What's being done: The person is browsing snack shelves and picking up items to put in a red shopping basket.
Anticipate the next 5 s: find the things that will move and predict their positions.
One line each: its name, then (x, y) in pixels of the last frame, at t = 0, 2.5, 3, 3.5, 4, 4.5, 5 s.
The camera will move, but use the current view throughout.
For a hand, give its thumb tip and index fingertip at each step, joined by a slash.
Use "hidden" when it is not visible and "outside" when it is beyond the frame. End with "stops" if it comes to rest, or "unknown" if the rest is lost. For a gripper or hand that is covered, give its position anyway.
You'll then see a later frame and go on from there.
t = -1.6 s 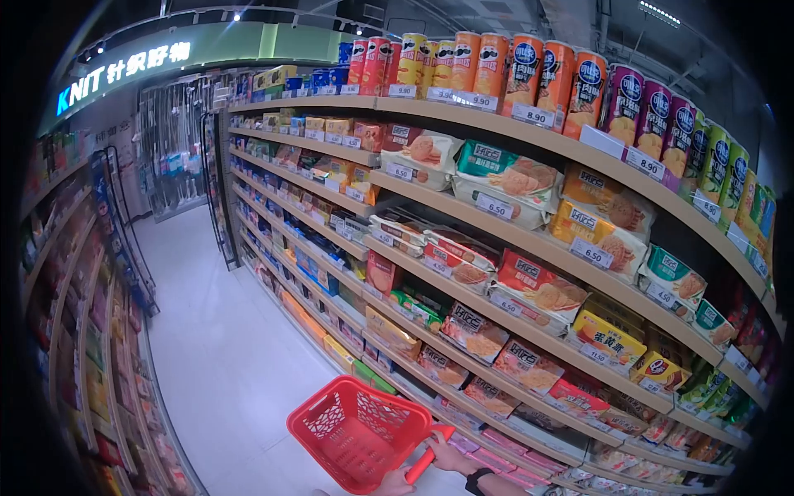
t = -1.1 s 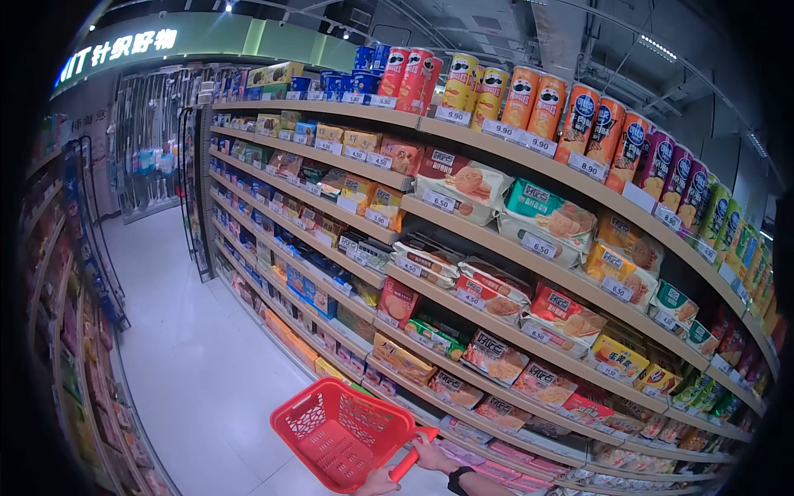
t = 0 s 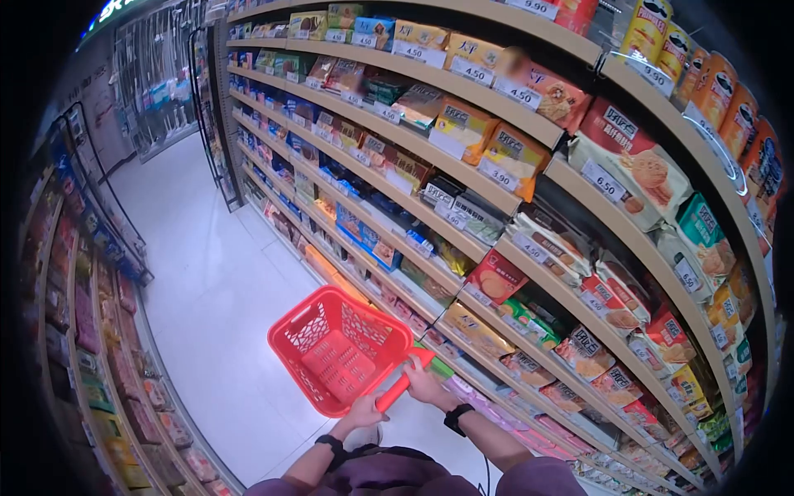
red shopping basket: (340, 350) (278, 272) stops
red Pringles can: (577, 12) hidden hidden hidden (377, 228) (321, 235) (343, 267)

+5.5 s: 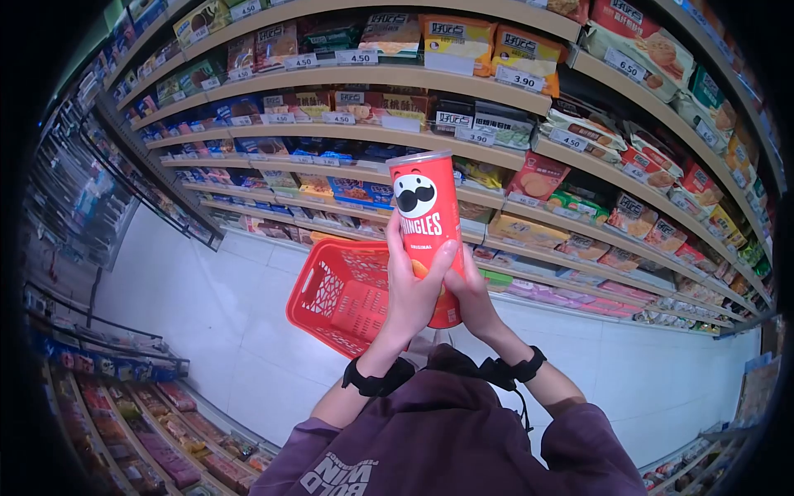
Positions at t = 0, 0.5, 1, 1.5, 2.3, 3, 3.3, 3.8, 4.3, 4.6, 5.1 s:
red Pringles can: (429, 239) (427, 240) (443, 248) (430, 257) (419, 277) (433, 270) (444, 287) (419, 280) (448, 271) (437, 289) (440, 285)
left hand: (450, 244)/(408, 209) (435, 237)/(424, 218) (471, 292)/(448, 236) (451, 291)/(427, 238) (436, 289)/(437, 246) (440, 293)/(396, 249) (477, 298)/(436, 254) (445, 290)/(405, 249) (429, 310)/(418, 286) (448, 344)/(443, 306) (449, 333)/(423, 283)
right hand: (446, 266)/(437, 245) (462, 247)/(425, 259) (430, 316)/(431, 253) (441, 305)/(448, 233) (439, 281)/(456, 237) (495, 232)/(466, 235) (444, 276)/(427, 268) (458, 259)/(432, 261) (485, 232)/(469, 223) (419, 297)/(434, 244) (432, 296)/(444, 243)

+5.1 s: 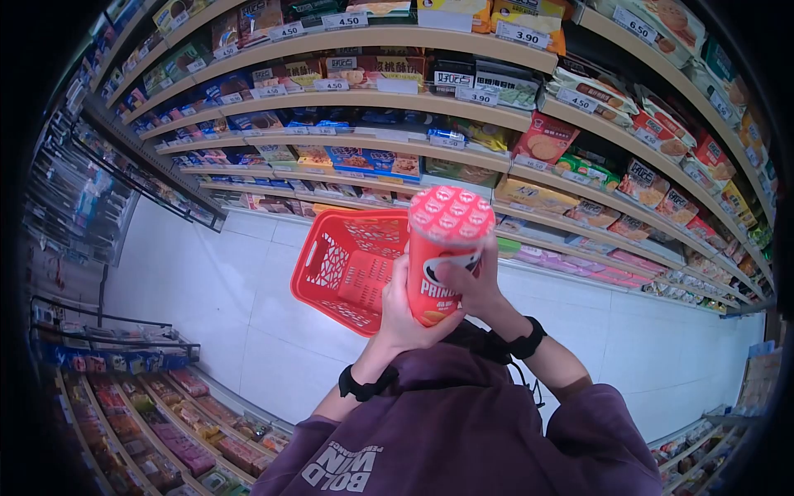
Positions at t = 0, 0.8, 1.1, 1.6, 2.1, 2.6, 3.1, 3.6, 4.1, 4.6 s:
red shopping basket: (356, 268) (356, 268) (367, 267) (368, 270) (396, 280) (406, 282) (404, 275) stops
red Pringles can: (443, 254) (395, 270) (362, 295) (361, 301) (369, 299) (397, 303) (437, 300) (446, 318) (378, 302) (375, 301)
left hand: (454, 306)/(424, 252) (418, 285)/(412, 260) (348, 279)/(372, 285) (335, 285)/(370, 288) (353, 284)/(376, 290) (391, 290)/(397, 296) (423, 294)/(423, 296) (436, 324)/(430, 310) (377, 300)/(376, 284) (379, 291)/(377, 299)
right hand: (432, 267)/(446, 207) (426, 221)/(423, 220) (423, 259)/(419, 262) (432, 257)/(424, 262) (473, 257)/(475, 263) (483, 269)/(495, 260) (436, 313)/(448, 292) (448, 329)/(446, 306) (370, 311)/(385, 293) (367, 303)/(386, 308)

